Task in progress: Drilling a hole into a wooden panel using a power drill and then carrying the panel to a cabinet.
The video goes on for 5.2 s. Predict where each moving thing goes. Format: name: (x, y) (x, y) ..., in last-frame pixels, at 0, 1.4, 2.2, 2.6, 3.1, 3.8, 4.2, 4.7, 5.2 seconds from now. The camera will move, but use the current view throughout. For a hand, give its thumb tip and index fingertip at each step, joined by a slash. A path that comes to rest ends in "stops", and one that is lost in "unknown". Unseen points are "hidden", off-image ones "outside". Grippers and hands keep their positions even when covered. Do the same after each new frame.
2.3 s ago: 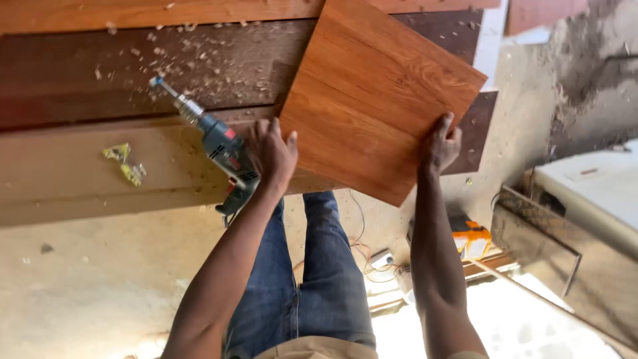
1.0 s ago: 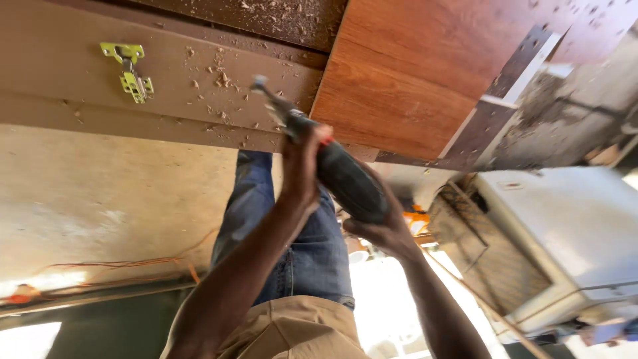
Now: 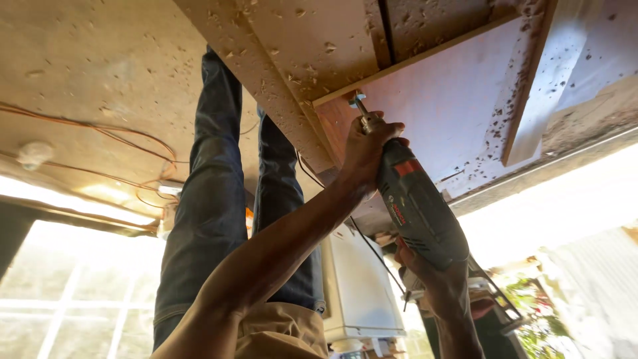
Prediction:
dark green power drill: (411, 194) (390, 188) (390, 186) (388, 184) (388, 184) (388, 186) (380, 179) (375, 176) (389, 171)
left hand: (401, 127)/(381, 115) (388, 125)/(372, 119) (387, 124)/(372, 119) (386, 123)/(372, 119) (385, 123)/(372, 121) (361, 131)/(332, 106) (409, 180)/(400, 178) (397, 179)/(401, 171) (406, 174)/(408, 166)
right hand: (403, 250)/(413, 222) (384, 248)/(384, 240) (387, 250)/(386, 242) (386, 248)/(384, 243) (385, 248)/(381, 244) (380, 242)/(381, 238) (383, 239)/(379, 239) (370, 247)/(387, 229) (381, 242)/(392, 240)

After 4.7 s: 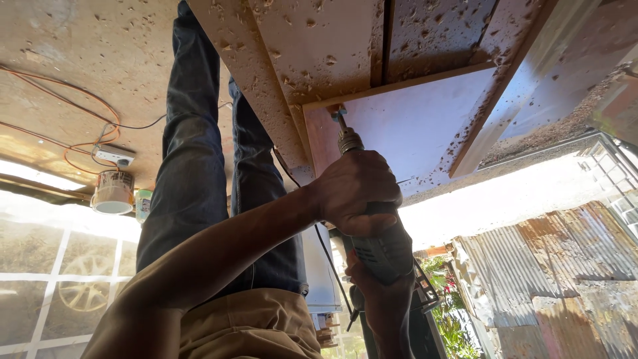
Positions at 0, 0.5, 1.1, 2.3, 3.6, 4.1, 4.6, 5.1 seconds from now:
dark green power drill: (373, 211) (381, 209) (385, 205) (394, 203) (396, 194) (386, 205) (367, 204) (382, 192)
left hand: (395, 221)/(393, 207) (404, 218)/(400, 203) (408, 208)/(409, 198) (420, 208)/(417, 199) (412, 184)/(422, 184) (401, 204)/(407, 199) (379, 195)/(392, 198) (391, 176)/(405, 181)
right hand: (349, 265)/(366, 248) (358, 259)/(367, 257) (359, 255)/(381, 235) (373, 255)/(408, 208) (388, 248)/(416, 200) (371, 253)/(399, 208) (349, 259)/(387, 209) (372, 252)/(401, 197)

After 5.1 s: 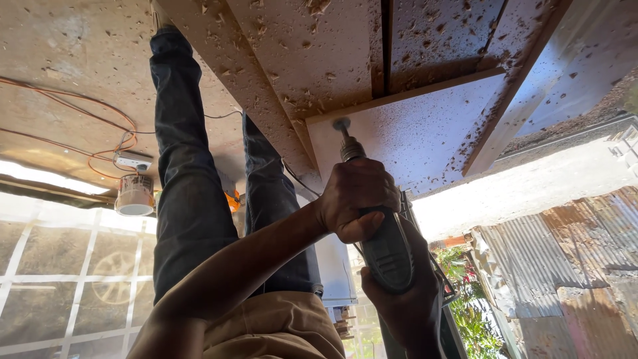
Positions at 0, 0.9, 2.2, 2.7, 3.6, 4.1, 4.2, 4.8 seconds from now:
dark green power drill: (378, 219) (397, 214) (374, 219) (399, 213) (392, 219) (376, 224) (374, 222) (391, 214)
left hand: (381, 213)/(398, 211) (407, 210)/(419, 205) (378, 213)/(396, 211) (403, 204)/(417, 201) (400, 220)/(411, 214) (381, 224)/(395, 216) (377, 221)/(394, 216) (391, 205)/(408, 202)
right hand: (371, 273)/(399, 220) (391, 263)/(416, 213) (364, 273)/(397, 218) (392, 265)/(415, 207) (384, 263)/(408, 216) (366, 268)/(395, 222) (363, 269)/(395, 221) (387, 266)/(411, 211)

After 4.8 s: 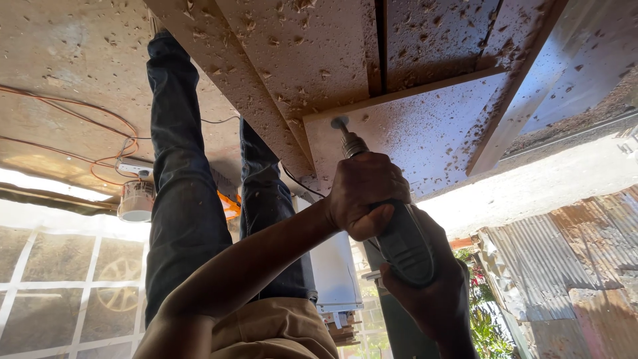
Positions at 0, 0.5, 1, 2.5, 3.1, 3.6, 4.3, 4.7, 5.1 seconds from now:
dark green power drill: (392, 214) (394, 217) (382, 223) (382, 215) (383, 213) (384, 213) (368, 214) (375, 210) (381, 213)
left hand: (390, 205)/(409, 202) (401, 213)/(413, 207) (383, 223)/(400, 216) (376, 208)/(397, 206) (378, 205)/(397, 204) (380, 208)/(396, 207) (357, 205)/(383, 206) (365, 201)/(388, 202) (373, 202)/(394, 204)
right hand: (389, 269)/(413, 211) (391, 266)/(416, 213) (376, 266)/(404, 219) (376, 268)/(407, 216) (377, 267)/(408, 215) (378, 265)/(407, 217) (363, 266)/(396, 214) (369, 265)/(402, 215) (372, 264)/(405, 215)

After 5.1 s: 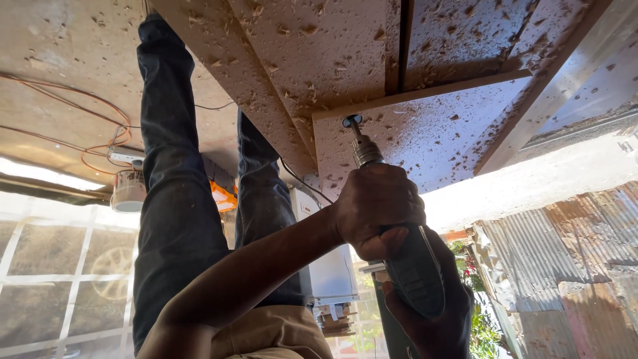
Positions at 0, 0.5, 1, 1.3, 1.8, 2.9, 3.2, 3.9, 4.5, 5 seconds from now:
dark green power drill: (404, 232) (404, 235) (409, 237) (406, 248) (441, 282) (395, 278) (382, 278) (333, 292) (345, 274) (376, 256)
brass cabinet hinge: hidden hidden hidden hidden hidden hidden hidden (354, 147) (386, 149) (360, 112)
left hand: (404, 229)/(423, 226) (405, 231)/(424, 226) (404, 243)/(426, 232) (399, 255)/(423, 239) (339, 141)/(348, 122) (342, 106)/(346, 105) outside (327, 118)/(345, 122) (339, 121)/(366, 133) (293, 37)/(367, 55)
right hand: (390, 283)/(426, 230) (389, 283)/(425, 232) (396, 289)/(432, 231) (386, 287)/(442, 234) (422, 333)/(482, 301) (380, 314)/(380, 298) (364, 308)/(362, 297) (318, 323)/(315, 312) (325, 308)/(329, 298) (357, 290)/(375, 264)

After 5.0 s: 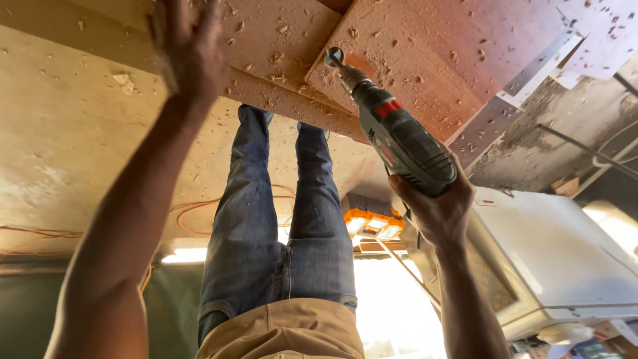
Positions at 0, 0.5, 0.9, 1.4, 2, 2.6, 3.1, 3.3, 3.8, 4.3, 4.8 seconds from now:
dark green power drill: (401, 135) (389, 99) (363, 100) (336, 103) (331, 100) (342, 94) (350, 79) (351, 91) (353, 90) (460, 151) (432, 201)
brass cabinet hinge: (248, 23) (142, 7) (142, 7) (142, 7) (142, 7) (142, 7) (142, 7) (142, 7) (142, 7) outside (338, 58)
left hand: (199, 26)/outside (358, 115)/(333, 67) (333, 118)/(323, 75) (304, 92)/(344, 78) (291, 96)/(340, 77) (295, 89)/(346, 69) (304, 69)/(349, 51) (304, 82)/(350, 63) (307, 52)/(323, 37) (199, 25)/(206, 3) (310, 66)/(326, 55)
right hand: (394, 177)/(418, 148) (389, 143)/(424, 101) (372, 143)/(399, 85) (360, 159)/(374, 88) (364, 158)/(365, 83) (383, 151)/(378, 78) (393, 135)/(392, 61) (390, 142)/(388, 72) (382, 141)/(397, 72) (445, 209)/(496, 169) (424, 245)/(438, 235)

